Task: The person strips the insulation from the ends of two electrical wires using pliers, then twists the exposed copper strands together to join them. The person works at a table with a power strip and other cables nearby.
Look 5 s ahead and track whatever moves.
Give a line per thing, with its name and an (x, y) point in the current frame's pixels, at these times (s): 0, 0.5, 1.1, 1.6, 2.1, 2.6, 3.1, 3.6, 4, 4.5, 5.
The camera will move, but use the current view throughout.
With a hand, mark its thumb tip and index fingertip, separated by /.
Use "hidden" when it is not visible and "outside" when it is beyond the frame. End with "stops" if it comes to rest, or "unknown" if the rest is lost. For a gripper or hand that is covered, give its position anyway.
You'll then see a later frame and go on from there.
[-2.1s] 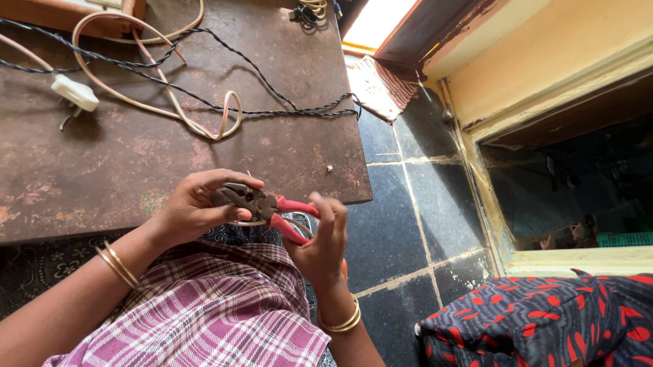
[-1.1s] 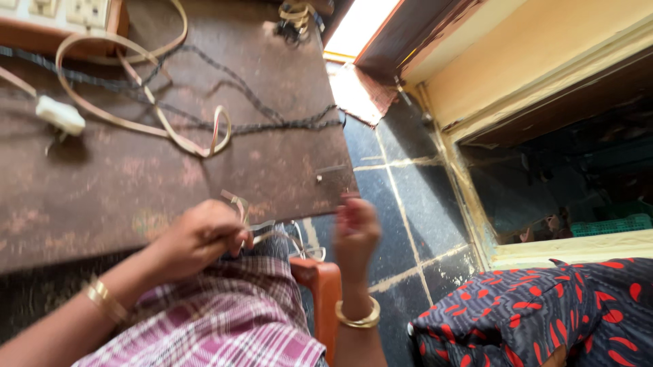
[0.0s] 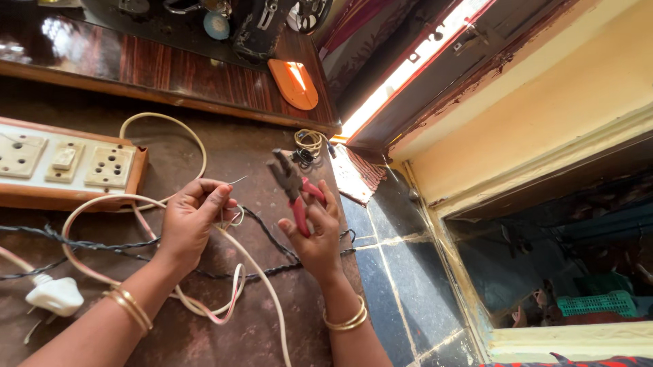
red-handled pliers: (296, 190) (264, 204) (265, 204) (264, 205) (262, 208) (273, 210) (275, 214) (377, 202) (310, 191) (303, 195) (303, 195)
white electrical cable: (262, 275) (269, 279) (269, 283) (266, 284) (266, 287) (266, 285) (277, 297) (277, 303) (280, 309) (277, 310) (416, 250)
left hand: (222, 190)/(228, 190) (226, 196)/(233, 193) (235, 202)/(240, 199) (229, 199)/(234, 194) (228, 200)/(233, 198) (234, 205)/(239, 203) (249, 211)/(247, 214) (249, 216)/(247, 216) (250, 216)/(246, 217) (254, 221)/(251, 221) (243, 209)/(236, 195)
right hand: (279, 223)/(292, 217) (256, 246)/(277, 242) (257, 241)/(276, 237) (257, 239)/(274, 233) (272, 231)/(284, 234) (292, 219)/(294, 196) (278, 221)/(288, 211) (359, 210)/(370, 191) (302, 217)/(322, 189) (282, 247)/(281, 248) (416, 258)/(416, 264)

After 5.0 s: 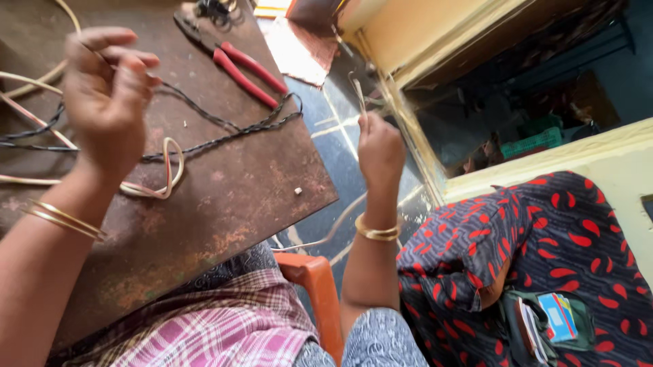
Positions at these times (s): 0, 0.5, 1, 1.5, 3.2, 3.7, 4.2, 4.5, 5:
white electrical cable: (362, 110) (248, 216) (240, 237) (236, 243) (261, 104) outside (174, 25) (186, 28) (186, 46)
left hand: (140, 57)/(130, 44) (217, 224)/(216, 208) (180, 244)/(171, 233) (174, 250)/(167, 240) unknown
right hand: (363, 117)/(365, 126) (282, 251)/(267, 206) (286, 180)/(291, 151) (199, 148)/(204, 148) (504, 38)/(495, 51) outside (114, 55)/(99, 28) (109, 52)/(91, 13) (118, 74)/(80, 31)

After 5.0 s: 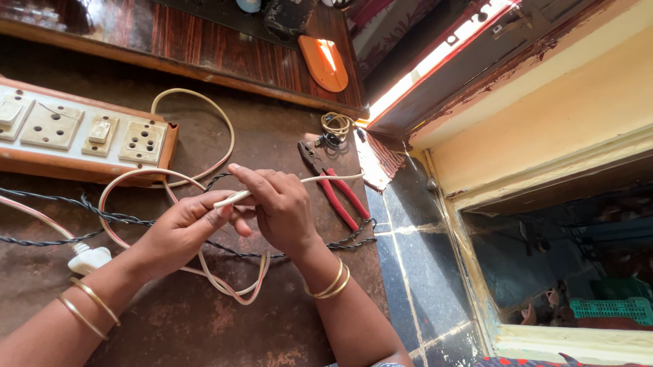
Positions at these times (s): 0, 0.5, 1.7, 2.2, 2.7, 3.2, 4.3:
white electrical cable: (304, 180) (299, 183) (302, 184) (319, 189) (296, 181) (301, 186) (305, 185)
left hand: (229, 213)/(253, 203) (225, 213)/(234, 203) (201, 189)/(211, 171) (163, 177)/(172, 150) (223, 196)/(226, 184) (223, 199)/(225, 189) (224, 215)/(237, 217)
right hand: (244, 196)/(234, 167) (218, 218)/(222, 202) (240, 192)/(238, 177) (259, 178)/(262, 152) (236, 195)/(242, 180) (238, 196)/(234, 188) (247, 214)/(249, 208)

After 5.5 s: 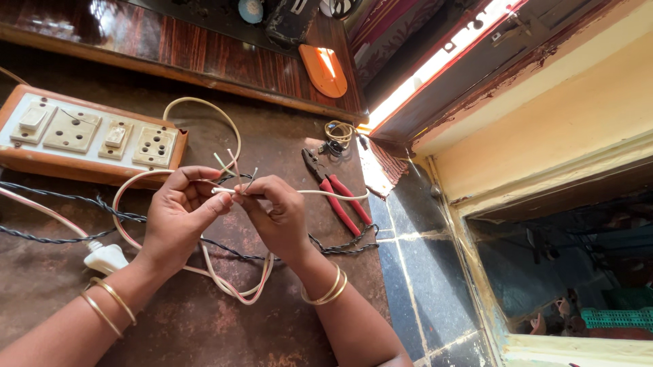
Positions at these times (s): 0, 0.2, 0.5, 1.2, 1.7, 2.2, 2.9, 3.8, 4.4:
left hand: (225, 198)/(220, 176) (219, 192)/(218, 173) (216, 193)/(218, 173) (215, 195)/(221, 180) (221, 196)/(222, 176) (230, 206)/(230, 177) (230, 199)/(218, 171) (216, 185)/(207, 170) (218, 188)/(209, 175)

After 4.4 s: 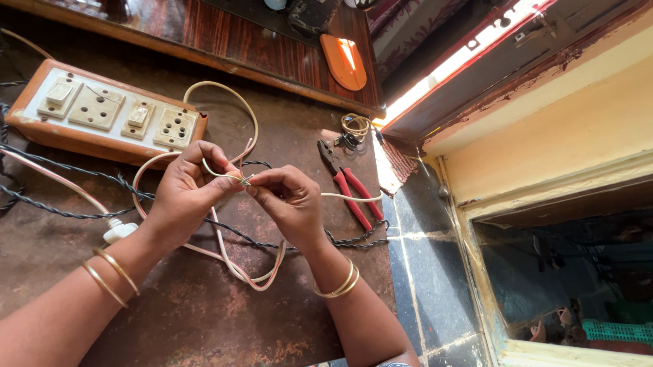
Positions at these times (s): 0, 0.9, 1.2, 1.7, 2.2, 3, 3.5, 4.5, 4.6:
white electrical cable: (326, 195) (328, 204) (328, 198) (327, 195) (284, 184) (283, 190) (330, 200) (328, 204) (329, 205)
left hand: (232, 176)/(224, 162) (243, 188)/(235, 178) (250, 200)/(242, 177) (246, 186)/(245, 181) (226, 173)/(222, 167) (239, 180)/(226, 168) (238, 188)/(235, 171) (237, 184)/(237, 179) (234, 178)/(238, 174)
right hand: (252, 189)/(254, 181) (260, 194)/(265, 176) (259, 193)/(262, 184) (260, 190)/(265, 175) (261, 184)/(268, 170) (257, 190)/(262, 174) (267, 184)/(261, 183) (259, 189)/(253, 193) (261, 187)/(255, 190)

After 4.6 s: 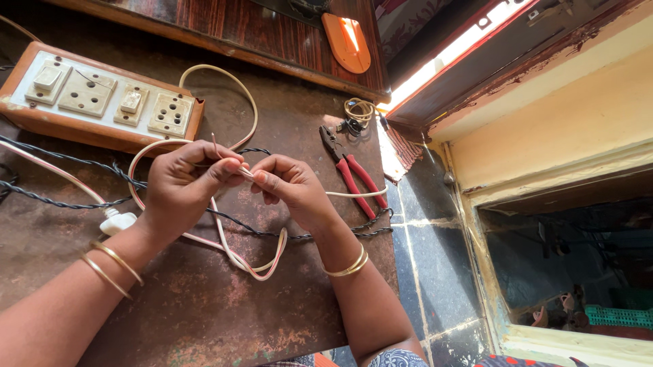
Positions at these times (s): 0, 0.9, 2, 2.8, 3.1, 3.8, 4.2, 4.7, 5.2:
white electrical cable: (331, 194) (324, 183) (326, 177) (326, 172) (333, 185) (325, 194) (276, 170) (263, 227) (268, 226)
left hand: (231, 166)/(236, 162) (233, 162)/(236, 167) (216, 144)/(228, 149) (244, 171)/(251, 158) (243, 170)/(252, 163) (250, 166)/(258, 155) (209, 148)/(227, 145) (243, 176)/(257, 166) (256, 191)/(264, 179)
right hand: (259, 175)/(253, 178) (242, 186)/(250, 167) (256, 177)/(249, 161) (257, 173)/(267, 161) (258, 176)/(261, 158) (257, 170)/(265, 158) (252, 172)/(261, 165) (257, 180)/(267, 158) (281, 161)/(286, 153)

